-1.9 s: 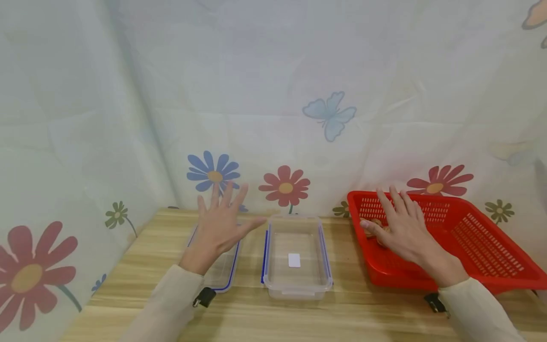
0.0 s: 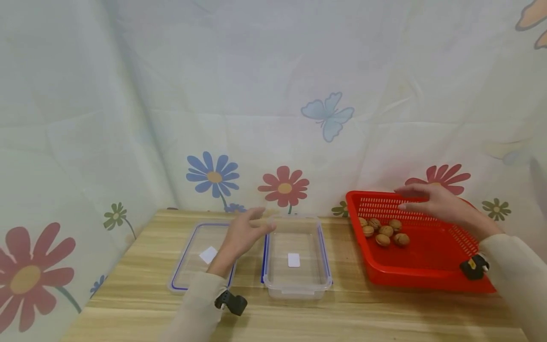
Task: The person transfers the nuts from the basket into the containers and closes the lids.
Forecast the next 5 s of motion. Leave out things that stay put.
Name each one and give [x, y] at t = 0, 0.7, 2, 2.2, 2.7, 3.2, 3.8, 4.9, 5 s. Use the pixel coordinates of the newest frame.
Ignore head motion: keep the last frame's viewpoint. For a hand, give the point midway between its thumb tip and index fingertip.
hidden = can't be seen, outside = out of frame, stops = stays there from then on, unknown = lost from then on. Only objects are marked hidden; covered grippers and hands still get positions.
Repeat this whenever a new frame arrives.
light brown walnut: [402, 239] [402, 239] [402, 239] [402, 239] [399, 240] [394, 229] [383, 204] [333, 213] [327, 217]
right hand: [388, 200] [392, 211] [390, 234] [391, 234] [389, 235] [384, 226] [375, 204] [327, 212] [321, 215]

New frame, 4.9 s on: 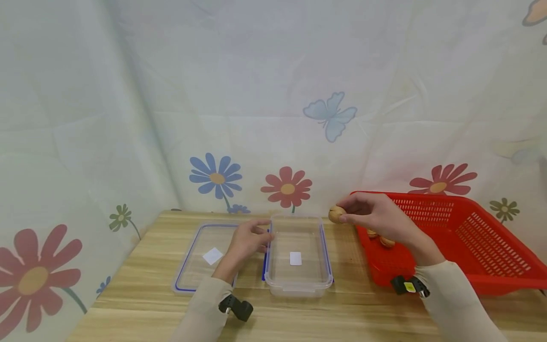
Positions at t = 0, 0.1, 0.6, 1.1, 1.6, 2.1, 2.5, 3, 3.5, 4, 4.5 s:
light brown walnut: [337, 215] [331, 219] [308, 234] [295, 248] [287, 261] [282, 272] [281, 276] [281, 279] stops
right hand: [330, 213] [324, 216] [303, 231] [291, 244] [282, 257] [276, 268] [275, 273] [277, 276] [278, 275] [281, 268] [296, 246]

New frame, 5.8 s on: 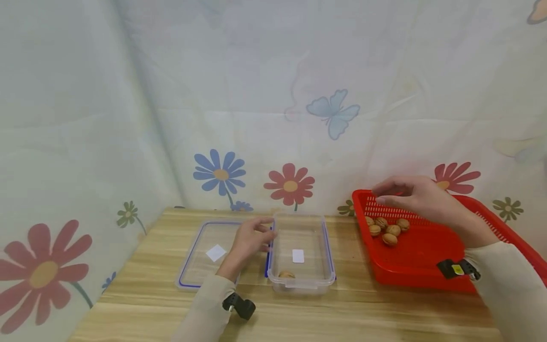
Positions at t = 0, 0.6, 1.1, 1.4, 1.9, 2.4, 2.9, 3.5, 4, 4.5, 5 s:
light brown walnut: [390, 239] [390, 239] [390, 239] [390, 239] [390, 239] [390, 239] [389, 239] [391, 244] [381, 229] [371, 211] [350, 214]
right hand: [368, 198] [375, 195] [376, 203] [376, 211] [377, 225] [376, 232] [376, 234] [376, 239] [369, 226] [363, 208] [344, 212]

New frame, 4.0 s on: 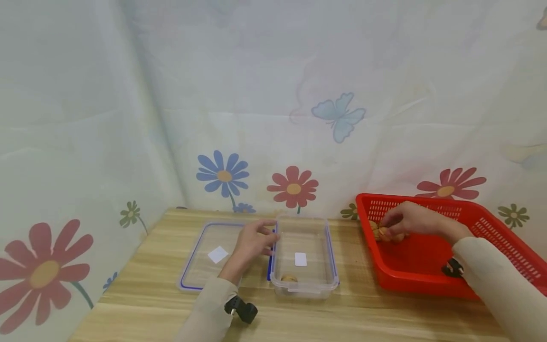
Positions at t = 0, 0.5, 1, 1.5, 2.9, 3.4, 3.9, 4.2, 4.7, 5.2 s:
light brown walnut: [385, 234] [376, 215] [355, 218] [330, 234] [304, 276] [302, 279] stops
right hand: [373, 230] [367, 212] [349, 216] [324, 231] [297, 271] [296, 275] [295, 278] [295, 278] [296, 276] [304, 258]

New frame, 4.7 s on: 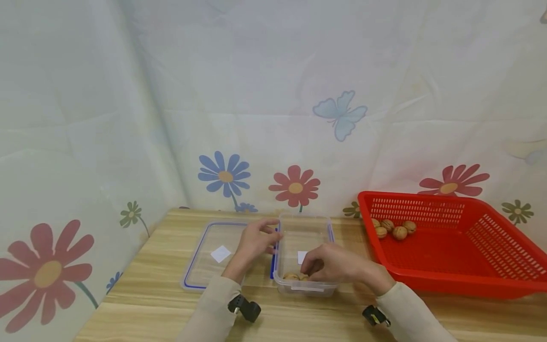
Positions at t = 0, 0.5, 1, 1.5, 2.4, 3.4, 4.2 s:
right hand: [300, 275] [307, 256] [331, 231] [360, 205] [383, 199] [390, 218] [388, 230]

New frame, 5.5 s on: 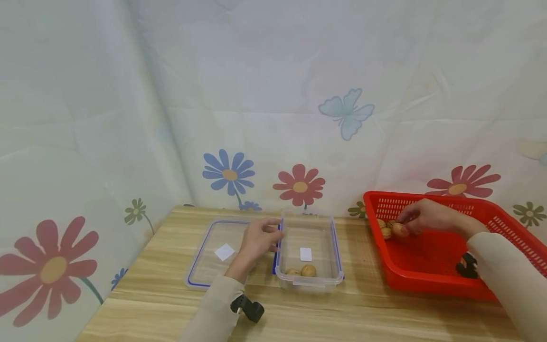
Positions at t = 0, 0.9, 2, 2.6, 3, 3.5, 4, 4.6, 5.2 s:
light brown walnut: [400, 230] [385, 206] [348, 235] [332, 255] [327, 264] [324, 270] stops
right hand: [388, 227] [378, 204] [341, 234] [323, 254] [320, 262] [317, 267] stops

